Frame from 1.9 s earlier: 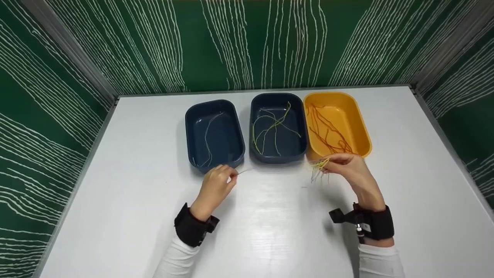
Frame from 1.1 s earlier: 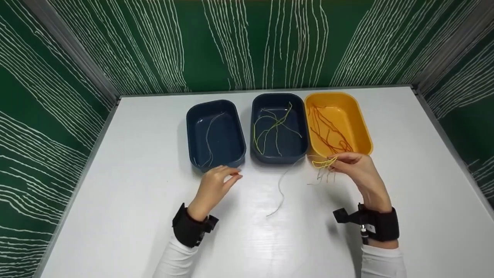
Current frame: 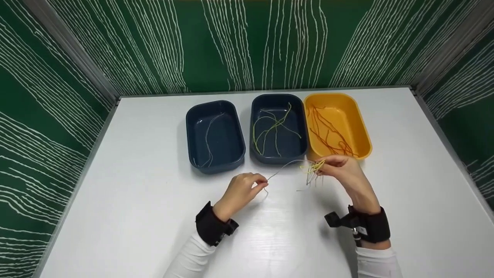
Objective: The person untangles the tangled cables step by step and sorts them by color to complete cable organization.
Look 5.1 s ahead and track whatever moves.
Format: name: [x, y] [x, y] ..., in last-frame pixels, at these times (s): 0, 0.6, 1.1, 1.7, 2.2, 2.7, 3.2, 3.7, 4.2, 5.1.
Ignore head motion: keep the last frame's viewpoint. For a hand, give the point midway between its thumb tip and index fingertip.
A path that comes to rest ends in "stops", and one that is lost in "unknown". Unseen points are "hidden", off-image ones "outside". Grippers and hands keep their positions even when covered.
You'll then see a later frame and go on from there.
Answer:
thin gray cable: [281, 168] [245, 158] [218, 130] [212, 120] [211, 128] [210, 132] [209, 136] stops
yellow cable bundle: [316, 168] [320, 165] [317, 167] [318, 167] [316, 167] [312, 166] [306, 164] [300, 165] stops
left hand: [277, 182] [248, 162] [227, 133] [220, 124] [219, 129] [235, 129] [283, 159] [298, 179] [299, 180] [288, 178]
right hand: [329, 162] [331, 161] [330, 162] [331, 162] [329, 163] [328, 162] [323, 162] [314, 162] [311, 163] [309, 166]

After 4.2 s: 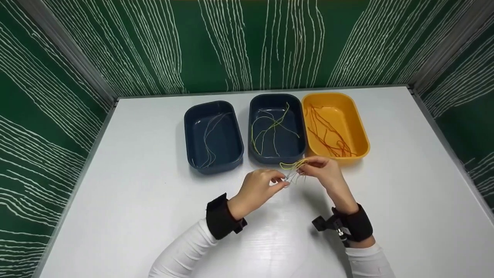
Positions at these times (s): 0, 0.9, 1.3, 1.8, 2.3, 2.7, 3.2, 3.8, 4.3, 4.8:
thin gray cable: [293, 176] [284, 178] [280, 179] [271, 178] [264, 177] [258, 171] [249, 167] [234, 158] [222, 149] [214, 144]
left hand: [297, 180] [285, 177] [280, 177] [271, 175] [263, 174] [257, 172] [250, 169] [234, 160] [221, 150] [213, 144]
right hand: [309, 162] [306, 166] [306, 170] [306, 171] [306, 172] [310, 170] stops

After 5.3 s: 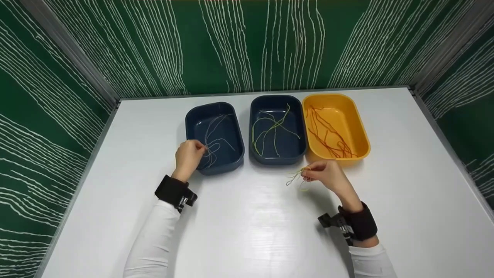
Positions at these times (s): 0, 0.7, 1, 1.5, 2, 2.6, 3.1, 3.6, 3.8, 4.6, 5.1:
thin gray cable: [215, 146] [215, 152] [216, 158] stops
thin gray cable: [293, 178] [293, 179] [293, 179] [293, 178] [292, 178] [291, 180] [291, 180] [288, 179] [287, 180] [275, 178] [262, 173]
left hand: [215, 146] [217, 148] [216, 147] [231, 152] [267, 175] [287, 184] [294, 188] [286, 184] [283, 183] [266, 178] [255, 174]

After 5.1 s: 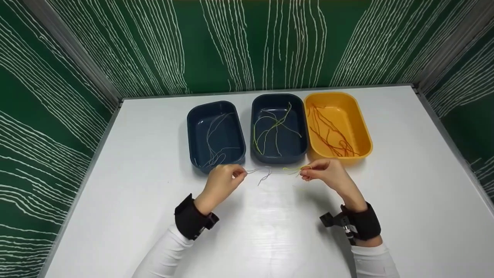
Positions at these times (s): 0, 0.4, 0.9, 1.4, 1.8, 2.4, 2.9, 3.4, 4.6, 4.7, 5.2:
thin gray cable: [263, 171] [246, 160] [229, 151] [220, 149] [216, 151] [215, 155] [214, 159] [213, 159] [208, 160] stops
left hand: [255, 172] [240, 163] [225, 153] [217, 148] [214, 149] [216, 153] [218, 152] [216, 152] [259, 164] [261, 166] [266, 171]

